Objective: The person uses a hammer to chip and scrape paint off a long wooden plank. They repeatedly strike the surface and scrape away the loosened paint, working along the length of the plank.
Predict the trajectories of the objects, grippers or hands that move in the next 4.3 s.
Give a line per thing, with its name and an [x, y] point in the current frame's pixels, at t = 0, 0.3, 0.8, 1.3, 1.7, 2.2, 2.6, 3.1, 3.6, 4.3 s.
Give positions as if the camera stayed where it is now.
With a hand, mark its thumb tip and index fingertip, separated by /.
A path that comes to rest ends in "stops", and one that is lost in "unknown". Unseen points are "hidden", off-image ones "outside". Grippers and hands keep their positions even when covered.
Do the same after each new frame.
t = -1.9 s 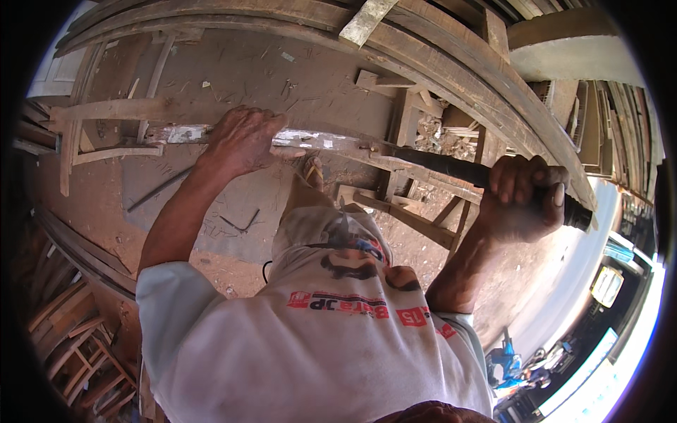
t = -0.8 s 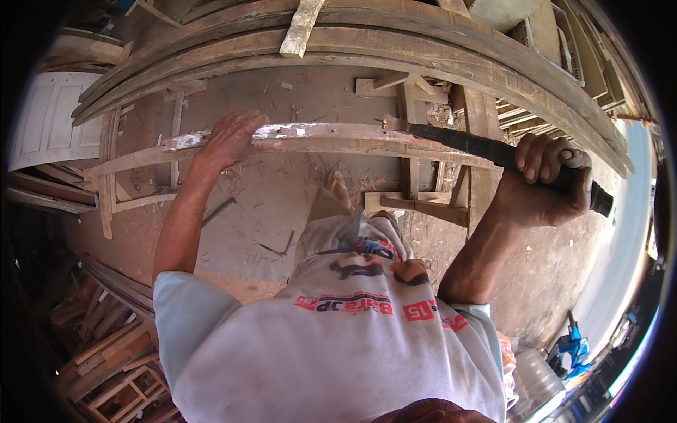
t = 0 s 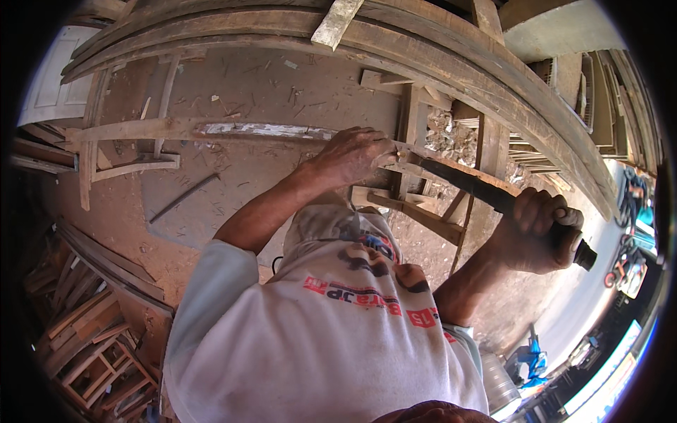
claw hammer with black handle: [487, 194] [495, 194] [498, 195] [464, 159] [481, 183] [504, 278] [479, 177] [487, 199] [486, 238] [488, 241]
wooden plank with peeling white paint: [344, 139] [342, 143] [337, 143] [324, 143] [324, 139] [323, 159] [329, 156] [325, 153] [306, 161] [315, 183]
left hand: [387, 164]/[389, 148] [365, 130]/[364, 88] [201, 107]/[176, 108] [187, 121]/[190, 121] [152, 124]/[165, 127] [86, 145]/[106, 150] [127, 155]/[144, 148] [118, 152]/[136, 151] [113, 156]/[133, 163] [91, 187]/[115, 186]
right hand: [578, 231]/[566, 219] [572, 227]/[554, 212] [577, 201]/[563, 211] [535, 133]/[524, 145] [567, 184]/[544, 176] [607, 302]/[588, 263] [537, 212]/[526, 214] [560, 235]/[551, 231] [569, 255]/[550, 234] [592, 286]/[577, 274]

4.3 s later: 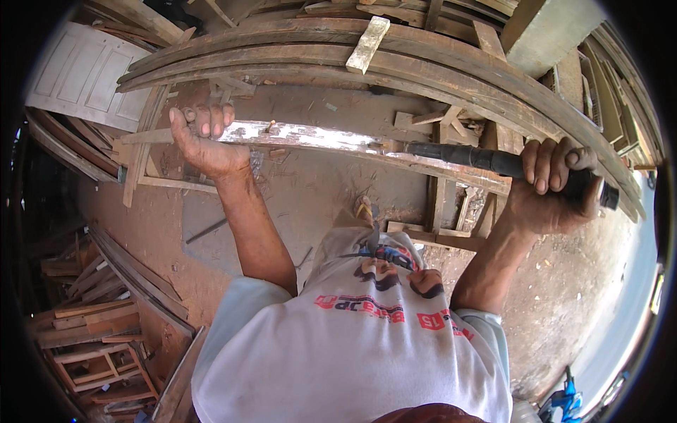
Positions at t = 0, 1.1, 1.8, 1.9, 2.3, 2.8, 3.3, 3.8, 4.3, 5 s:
claw hammer with black handle: [487, 160] [466, 148] [394, 110] [393, 109] [441, 135] [430, 146] [394, 134] [480, 138] [500, 144] [512, 160]
wooden plank with peeling white paint: [344, 141] [347, 151] [348, 148] [346, 147] [351, 153] [355, 154] [335, 143] [329, 134] [342, 131] [359, 133]
left hand: [172, 112]/[189, 121] [212, 139]/[223, 140] [219, 131]/[227, 133] [217, 130]/[225, 133] [217, 135]/[225, 142] [224, 144]/[235, 151] [199, 115]/[211, 122] [181, 99]/[195, 104] [176, 91]/[187, 91] [164, 86]/[177, 92]
right hand: [605, 181]/[577, 159] [552, 137]/[525, 120] [448, 82]/[441, 69] [441, 80]/[437, 67] [543, 143]/[505, 132] [528, 152]/[501, 146] [497, 110]/[466, 73] [599, 113]/[583, 122] [621, 140]/[603, 134] [620, 162]/[609, 175]

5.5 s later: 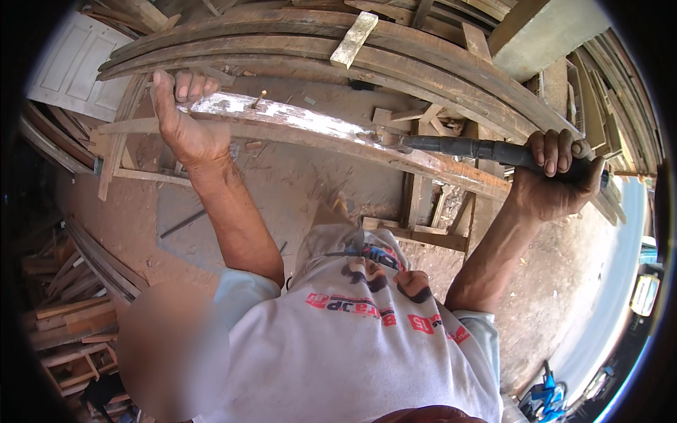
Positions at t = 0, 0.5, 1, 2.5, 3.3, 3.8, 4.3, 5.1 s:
claw hammer with black handle: [487, 150] [478, 140] [488, 137] [472, 153] [421, 124] [418, 124] [422, 170] [341, 276]
wooden plank with peeling white paint: [338, 129] [332, 133] [343, 119] [334, 146] [312, 137] [321, 139] [335, 144] [381, 147]
left hand: [156, 76]/[169, 84] [146, 96]/[165, 102] [156, 85]/[171, 96] [223, 117]/[224, 123] [289, 106]/[279, 96] [336, 141]/[336, 130] [298, 143]/[287, 94] [260, 144]/[269, 114]
right hand: [606, 169]/[582, 154] [590, 150]/[571, 147] [598, 129]/[569, 131] [570, 154]/[553, 159] [526, 97]/[502, 99] [531, 100]/[506, 107] [519, 181]/[501, 183] [369, 254]/[363, 262]

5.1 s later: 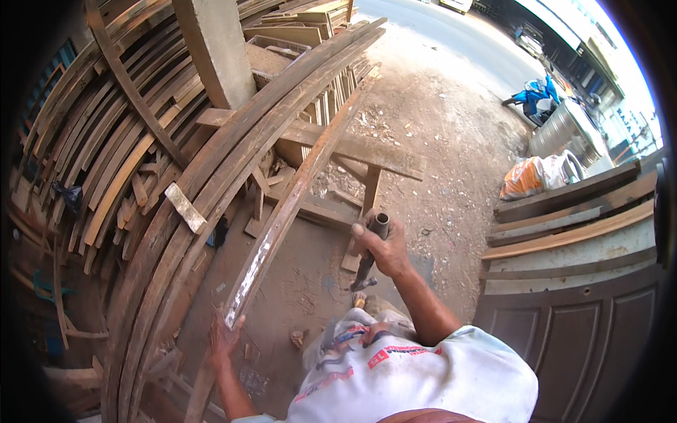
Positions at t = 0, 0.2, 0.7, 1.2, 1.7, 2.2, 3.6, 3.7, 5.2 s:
claw hammer with black handle: [370, 254] [318, 278] [185, 319] [250, 249] [214, 292] [203, 287] [180, 316] [178, 300] [335, 289]
wooden plank with peeling white paint: [280, 217] [275, 244] [260, 268] [272, 262] [274, 247] [268, 258] [269, 263] [268, 267] [281, 229]
left hand: [245, 319]/[220, 303] [254, 315]/[228, 298] [255, 313]/[234, 302] [257, 312]/[239, 302] [253, 317]/[228, 302] [255, 311]/[231, 300] [258, 312]/[234, 299] [257, 312]/[234, 301] [241, 321]/[231, 305]
right hand: [355, 226]/[362, 235] [328, 241]/[336, 244] [167, 314]/[177, 309] [258, 186]/[254, 196] [197, 277]/[211, 274] [178, 271]/[194, 271] [162, 316]/[166, 307] [157, 293]/[170, 289] [321, 262]/[331, 270]

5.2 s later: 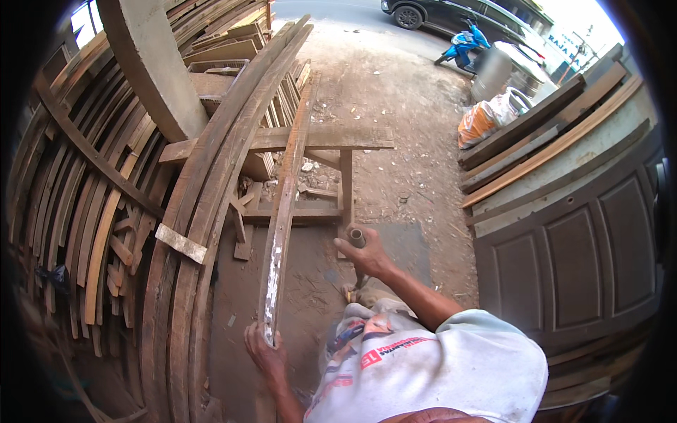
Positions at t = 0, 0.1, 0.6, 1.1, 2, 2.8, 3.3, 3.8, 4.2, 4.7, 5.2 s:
claw hammer with black handle: [359, 259] [359, 261] [346, 258] [341, 275] [361, 316] [347, 314] [329, 264] [317, 237] [297, 248] [254, 297] [236, 357]
wooden plank with peeling white paint: [282, 227] [282, 225] [285, 228] [288, 239] [298, 265] [308, 261] [309, 254] [305, 249] [297, 248] [284, 278] [268, 301]
left hand: [276, 333]/[261, 322] [278, 336]/[261, 324] [290, 334]/[283, 331] [286, 342]/[291, 335] [298, 318]/[309, 312] [321, 318]/[324, 311] [330, 319]/[330, 318] [327, 320]/[331, 326] [328, 328]/[313, 325] [291, 339]/[274, 333] [272, 344]/[253, 339]
right hand: [336, 239]/[348, 244] [340, 240]/[350, 247] [321, 246]/[338, 251] [314, 261]/[330, 269] [371, 290]/[373, 266] [365, 290]/[361, 251] [310, 190]/[314, 197] [286, 167]/[292, 178] [249, 198]/[261, 207] [231, 304]/[243, 292] [204, 339]/[210, 323]

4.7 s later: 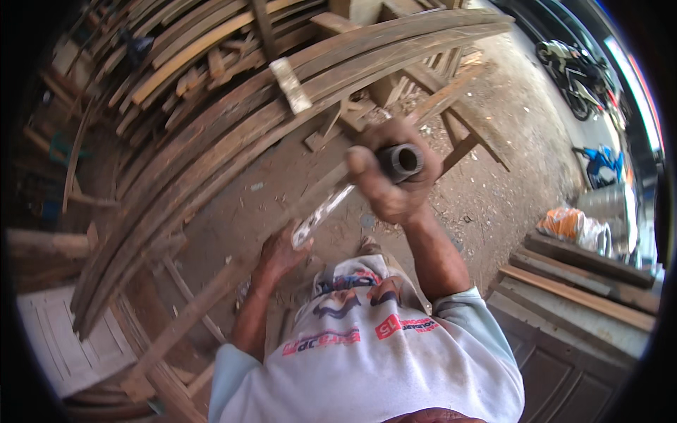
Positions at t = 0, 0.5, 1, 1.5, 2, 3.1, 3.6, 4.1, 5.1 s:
claw hammer with black handle: [376, 169] [281, 211] [252, 218] [249, 215] [262, 207] [425, 174] [445, 140] [439, 122] [403, 114]
wooden plank with peeling white paint: [349, 188] [324, 191] [332, 190] [336, 192] [345, 187] [337, 198] [328, 193] [328, 204] [328, 204]
left hand: [309, 241]/[300, 224] [288, 232]/[275, 214] [296, 231]/[281, 219] [298, 229]/[279, 220] [300, 228]/[281, 214] [286, 241]/[271, 225] [275, 245]/[263, 229] [282, 195]/[256, 182] [316, 131]/[293, 134]
right hand: [347, 155]/[368, 156] [278, 165]/[297, 156] [238, 172]/[255, 174] [232, 179]/[249, 171] [254, 141]/[272, 153] [503, 132]/[488, 152] [491, 114]/[488, 117] [475, 100]/[468, 104] [438, 77]/[419, 71]

